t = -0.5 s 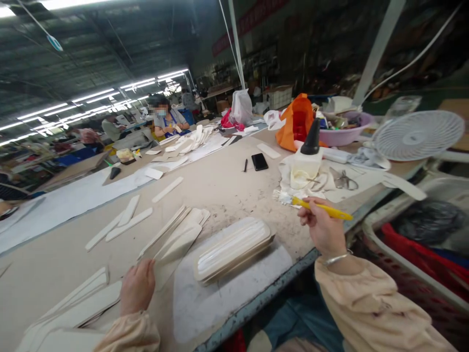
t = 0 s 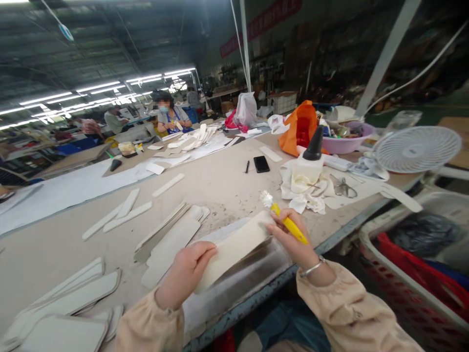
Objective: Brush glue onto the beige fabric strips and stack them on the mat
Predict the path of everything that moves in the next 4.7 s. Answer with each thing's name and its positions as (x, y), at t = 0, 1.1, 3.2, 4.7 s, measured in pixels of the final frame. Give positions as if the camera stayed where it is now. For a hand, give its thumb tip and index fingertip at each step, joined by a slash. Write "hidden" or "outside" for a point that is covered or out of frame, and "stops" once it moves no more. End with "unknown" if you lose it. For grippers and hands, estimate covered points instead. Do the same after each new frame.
yellow glue brush: (284, 219) (271, 222) (318, 212) (305, 225)
off-white fabric strip: (233, 248) (225, 244) (309, 271) (305, 288)
rounded beige fabric panel: (231, 248) (231, 248) (291, 272) (298, 287)
left hand: (213, 251)/(215, 251) (199, 253)/(194, 242) (285, 301)/(297, 306) (292, 294)/(294, 288)
right hand: (270, 226)/(282, 221) (258, 228)/(265, 224) (299, 213)/(314, 211) (288, 225)/(301, 224)

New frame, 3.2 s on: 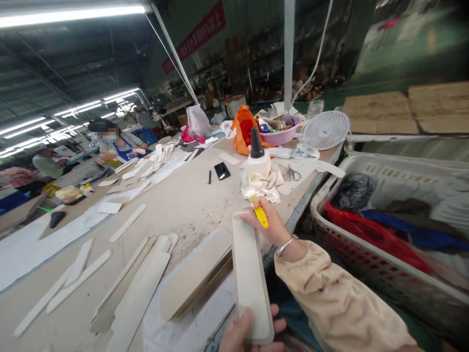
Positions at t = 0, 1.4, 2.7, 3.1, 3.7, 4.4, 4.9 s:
yellow glue brush: (259, 211) (252, 226) (241, 231) (236, 239) (182, 278) (228, 231) (210, 247)
off-white fabric strip: (251, 276) (253, 292) outside outside stops
rounded beige fabric panel: (251, 276) (254, 291) outside outside stops
left hand: (252, 308)/(267, 306) (255, 299)/(260, 289) outside unknown
right hand: (243, 217)/(257, 210) (238, 232)/(250, 226) (234, 238)/(240, 233) (233, 238)/(229, 238) (176, 274)/(181, 279) (220, 229)/(226, 237) (202, 245)/(209, 249)

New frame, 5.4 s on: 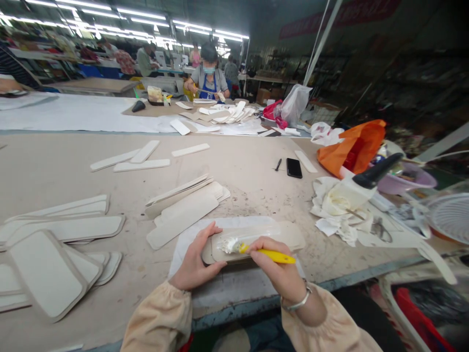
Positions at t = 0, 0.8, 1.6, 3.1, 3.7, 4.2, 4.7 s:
yellow glue brush: (260, 252) (276, 257) (335, 252) (267, 258) (257, 267) (261, 270) (287, 258)
right hand: (254, 250)/(252, 258) (270, 257)/(265, 264) (326, 250)/(320, 253) (263, 258)/(256, 260) (253, 268)/(245, 273) (256, 269)/(250, 277) (281, 258)/(275, 261)

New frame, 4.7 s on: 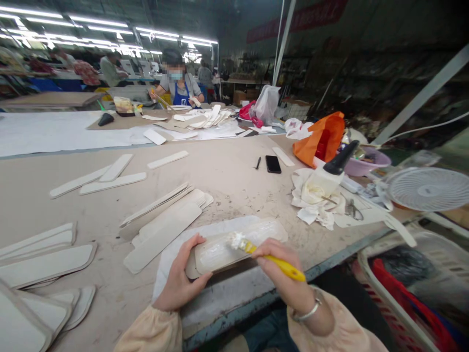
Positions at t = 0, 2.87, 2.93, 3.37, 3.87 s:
yellow glue brush: (267, 257) (330, 229) (332, 231) (323, 234) (331, 251)
off-white fabric strip: (163, 237) (163, 223) (162, 224) (214, 253) (264, 239)
left hand: (208, 270)/(200, 239) (142, 257)/(140, 247) (141, 254)/(142, 250) (185, 263)/(178, 275) (243, 260)/(241, 261)
right hand: (262, 258)/(256, 262) (326, 227)/(321, 222) (327, 227)/(320, 222) (310, 234)/(307, 233) (312, 265)/(323, 260)

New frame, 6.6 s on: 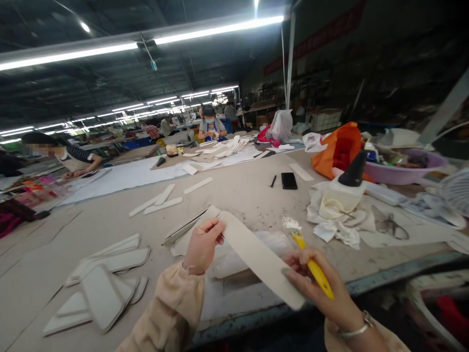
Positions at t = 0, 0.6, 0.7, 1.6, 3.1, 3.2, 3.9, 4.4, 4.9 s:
yellow glue brush: (309, 260) (299, 230) (296, 232) (293, 234) (300, 236) (301, 235) (313, 233) (313, 243) (317, 246)
off-white fabric strip: (258, 257) (251, 250) (251, 250) (252, 252) (253, 254) (254, 254) (280, 280) (292, 276) (297, 279)
rounded beige fabric panel: (238, 261) (238, 261) (238, 261) (238, 261) (274, 253) (278, 252) (338, 278) (363, 287) (375, 293)
left hand: (227, 222)/(227, 225) (219, 259)/(213, 272) (220, 261)/(214, 274) (217, 265)/(214, 256) (222, 259)/(219, 249) (231, 255)/(229, 242) (269, 258)/(262, 251) (294, 272)/(285, 258) (301, 272)/(292, 261)
right hand: (293, 273)/(306, 271) (282, 233)/(293, 234) (280, 234)/(290, 236) (279, 236)/(287, 238) (290, 245)/(290, 228) (289, 243)/(292, 229) (291, 238)/(305, 235) (290, 247)/(305, 244) (298, 246)/(310, 246)

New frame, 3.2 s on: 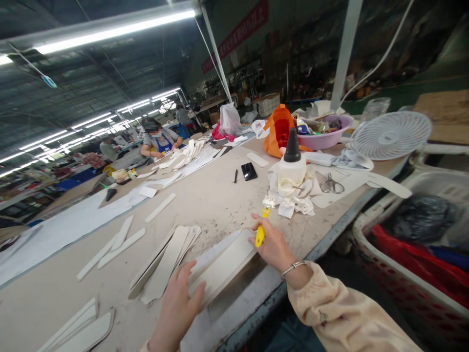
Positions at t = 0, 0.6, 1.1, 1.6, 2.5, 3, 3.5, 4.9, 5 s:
yellow glue brush: (262, 227) (264, 226) (268, 235) (272, 235) (276, 230) (277, 230) (279, 223) (284, 222) (284, 224)
off-white fabric strip: (224, 267) (247, 287) (257, 277) (262, 278) (274, 289) (275, 289) (278, 282) stops
rounded beige fabric panel: (225, 271) (256, 292) (273, 285) (281, 287) (285, 298) (287, 298) (292, 290) (285, 286) (283, 287)
left hand: (201, 280)/(196, 264) (234, 268)/(228, 261) (258, 272)/(250, 258) (264, 269)/(257, 258) (278, 292)/(276, 280) (279, 292)/(278, 280) (296, 342)/(295, 321) (289, 330)/(290, 321) (288, 330)/(289, 321)
right hand: (254, 239)/(252, 225) (246, 240)/(259, 230) (249, 248)/(261, 239) (256, 243)/(266, 238) (258, 238)/(270, 235) (259, 236)/(272, 232) (261, 231)/(274, 226) (264, 228)/(277, 222) (264, 229)/(277, 223)

